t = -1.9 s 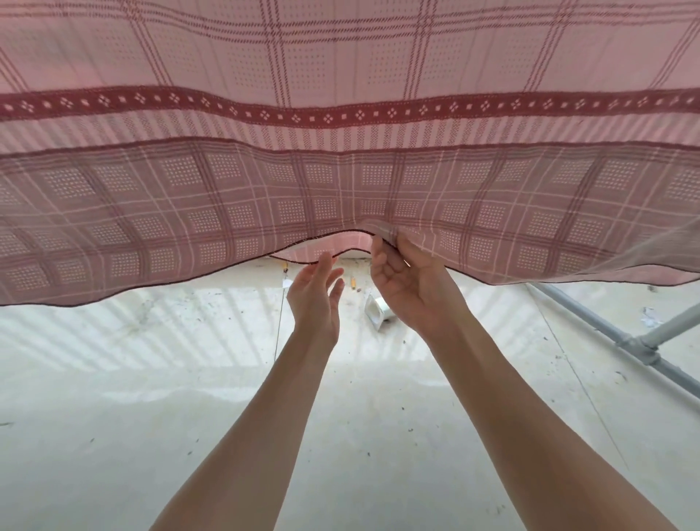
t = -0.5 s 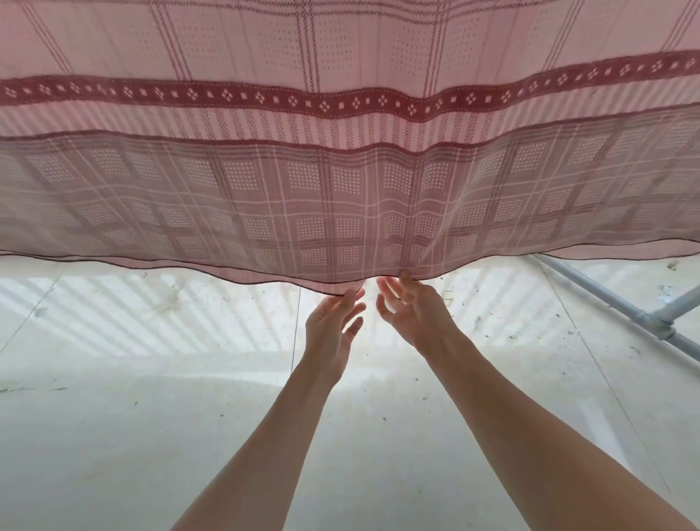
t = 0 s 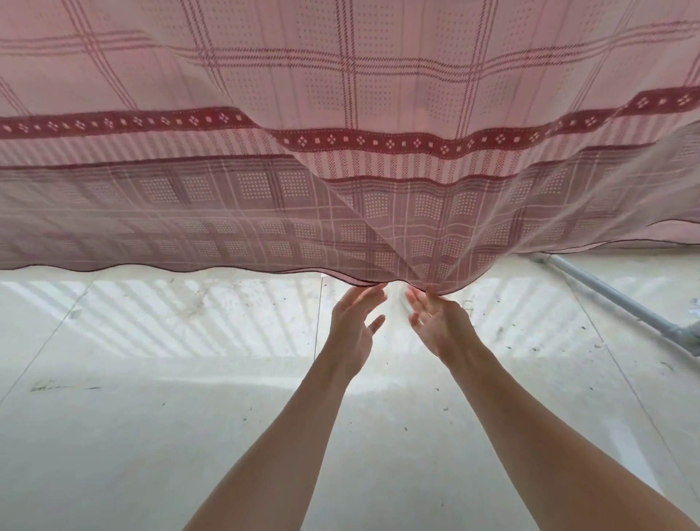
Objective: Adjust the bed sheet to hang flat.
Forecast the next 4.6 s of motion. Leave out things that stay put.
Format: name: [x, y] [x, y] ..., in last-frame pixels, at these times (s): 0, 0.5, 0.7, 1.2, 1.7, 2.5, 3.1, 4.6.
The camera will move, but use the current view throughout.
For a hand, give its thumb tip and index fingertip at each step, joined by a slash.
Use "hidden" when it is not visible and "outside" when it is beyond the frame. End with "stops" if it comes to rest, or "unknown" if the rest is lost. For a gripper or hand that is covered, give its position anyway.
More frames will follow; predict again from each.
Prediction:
pink patterned bed sheet: [350, 137] [324, 141] [353, 138] [444, 130] [516, 125] [610, 121] [629, 130] [620, 122]
left hand: [387, 289]/[383, 286] [313, 278]/[314, 280] [295, 278]/[294, 281] [377, 253]/[384, 260] [428, 272]/[431, 261] [586, 259]/[581, 260] [550, 245]/[552, 247] [571, 272]/[576, 272]
right hand: [419, 291]/[411, 282] [414, 255]/[410, 257] [439, 257]/[436, 257] [481, 270]/[475, 259] [586, 250]/[578, 249] outside outside outside

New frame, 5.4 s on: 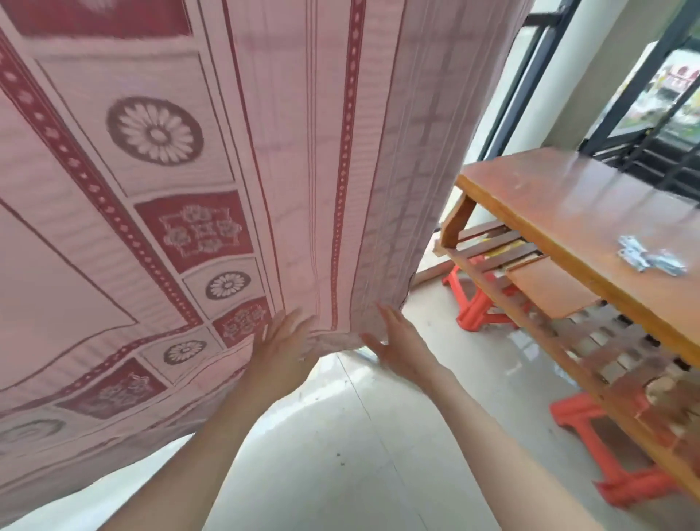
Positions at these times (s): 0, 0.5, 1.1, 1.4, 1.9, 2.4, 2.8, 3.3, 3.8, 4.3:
pink patterned bed sheet: [208, 203] [201, 145] [236, 141] [172, 182] [85, 160] [35, 226] [58, 232] [60, 139] [63, 85] [28, 80]
left hand: [320, 343]/[314, 312] [454, 243]/[457, 192] [503, 70]/[489, 44] [492, 85]/[471, 64] [440, 154]/[440, 154] [448, 193]/[467, 197] [460, 190]/[463, 197] outside outside outside
right hand: [362, 332]/[377, 298] [478, 210]/[474, 171] [522, 64]/[513, 49] [485, 103]/[462, 87] [430, 137]/[432, 150] [437, 174]/[459, 177] [446, 169]/[466, 166] outside outside outside

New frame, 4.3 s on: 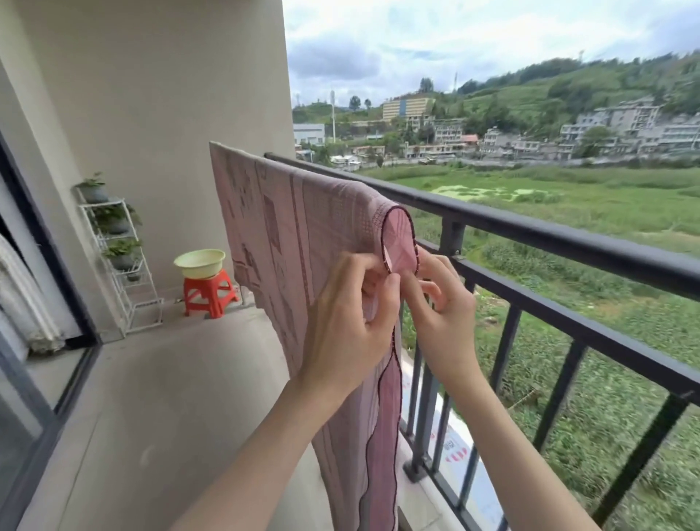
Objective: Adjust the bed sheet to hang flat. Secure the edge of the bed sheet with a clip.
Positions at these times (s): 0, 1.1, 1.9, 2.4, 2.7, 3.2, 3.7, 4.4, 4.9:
pink patterned bed sheet: [301, 246] [369, 299] [357, 513] [357, 513] [357, 513] [357, 513] [357, 513] [349, 293] [335, 274]
pale gray plastic clip: hidden hidden hidden hidden hidden outside outside [420, 429] [410, 420]
pale gray plastic clip: hidden hidden hidden hidden hidden outside outside [417, 479] [403, 479]
left hand: [394, 274]/[389, 276] [376, 486]/[379, 481] outside unknown
right hand: [399, 272]/[394, 250] [387, 524]/[377, 514] unknown

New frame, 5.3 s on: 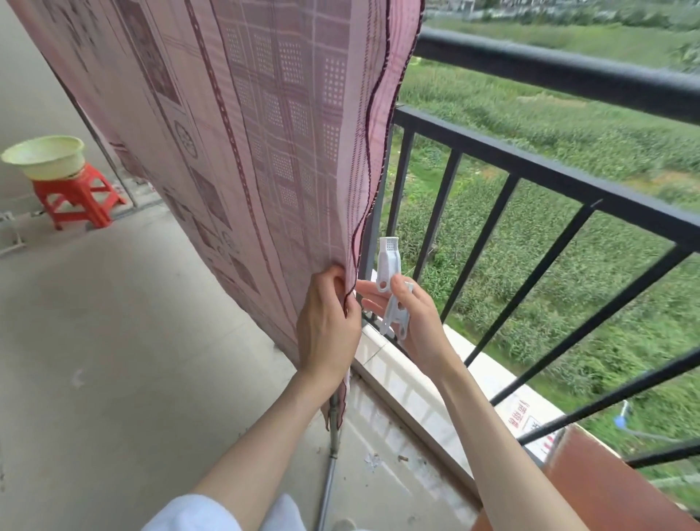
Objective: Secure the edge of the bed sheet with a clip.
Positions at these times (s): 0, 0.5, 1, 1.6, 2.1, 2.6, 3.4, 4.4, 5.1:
pink patterned bed sheet: [241, 142] [245, 149] [242, 149] [251, 156] [260, 183] [257, 203] [245, 216] [245, 231] [249, 223]
pale gray plastic clip: [388, 263] [389, 240] [394, 229] [355, 219] stops
pale gray plastic clip: [397, 312] [406, 284] [442, 256] [414, 268] [364, 369] [374, 363] [368, 390] [360, 401] [345, 399]
left hand: [349, 293]/[341, 273] [342, 263]/[344, 244] [356, 273]/[356, 236] [355, 294]/[351, 267] [348, 349]/[331, 343] [320, 358]/[321, 361] [333, 362]/[329, 363] [335, 369]/[338, 385] [335, 369]/[337, 384]
right hand: [390, 274]/[369, 284] [386, 257]/[384, 264] [407, 246]/[417, 264] [374, 264]/[404, 214] [350, 371]/[354, 359] [364, 362]/[364, 364] [355, 381]/[351, 376] [358, 416]/[356, 412] [351, 409]/[345, 410]

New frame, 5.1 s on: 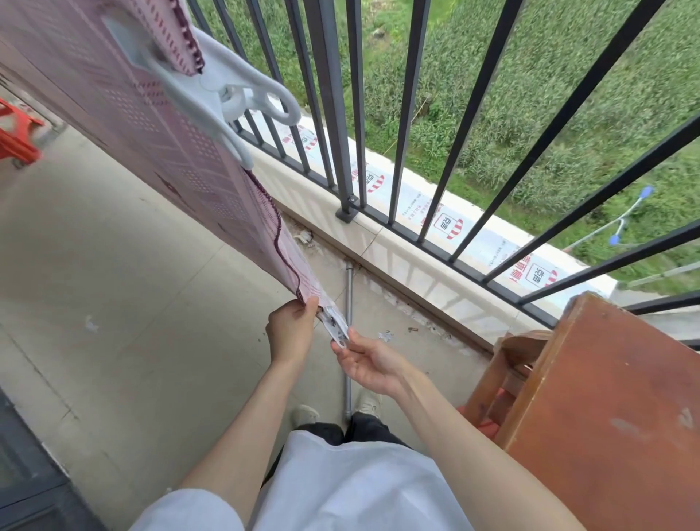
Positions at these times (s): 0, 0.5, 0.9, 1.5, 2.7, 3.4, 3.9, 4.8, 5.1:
pink patterned bed sheet: [137, 126] [143, 127] [166, 117] outside outside outside outside outside outside
pale gray plastic clip: [334, 323] [332, 308] [327, 311] [327, 311] [327, 311] hidden hidden hidden hidden
left hand: [314, 296]/[322, 309] [311, 298]/[320, 310] [318, 320]/[320, 313] outside/[459, 510] [408, 520]/[404, 516] outside outside outside outside
right hand: [343, 331]/[335, 335] [337, 314]/[329, 319] [358, 311]/[342, 326] outside outside outside outside outside outside

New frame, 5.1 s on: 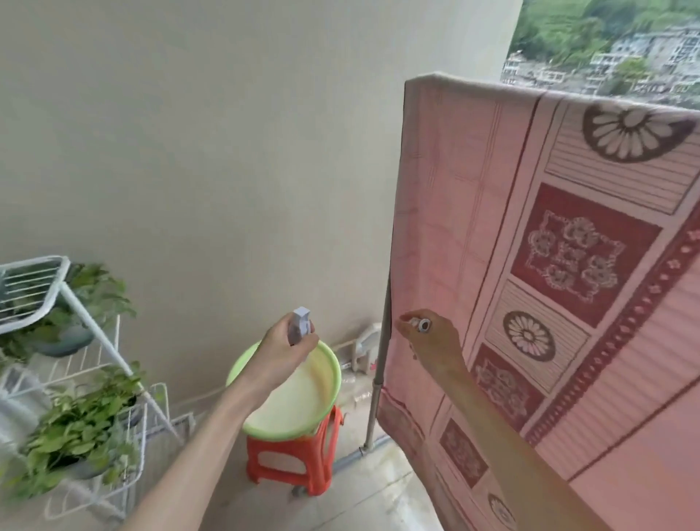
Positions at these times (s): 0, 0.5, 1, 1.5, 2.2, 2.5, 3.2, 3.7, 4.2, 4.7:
pink patterned bed sheet: [558, 296] [504, 241] [496, 229] [491, 237] [451, 224] [463, 230] [475, 237] [467, 227] [472, 229] [489, 249]
pale gray plastic clip: [299, 325] [359, 241] [383, 217] [385, 218] [386, 216] [393, 209] [375, 220] [375, 222] [375, 223] [367, 238]
pale gray plastic clip: [420, 325] [397, 248] [394, 245] [383, 266] [336, 235] [344, 248] [373, 246] [365, 252] [348, 260] [358, 260]
left hand: [312, 338]/[308, 341] [367, 255]/[376, 249] [397, 235]/[406, 222] [398, 231]/[395, 234] [399, 225]/[396, 229] [406, 220]/[402, 220] [385, 236]/[389, 232] [390, 235]/[385, 234] [388, 236]/[387, 237] [382, 244]/[376, 244]
right hand: [396, 320]/[396, 319] [391, 250]/[402, 249] [396, 251]/[408, 252] [393, 275]/[395, 277] [343, 255]/[341, 254] [349, 267]/[351, 261] [383, 254]/[387, 257] [382, 258]/[388, 255] [381, 255]/[369, 258] [388, 262]/[382, 264]

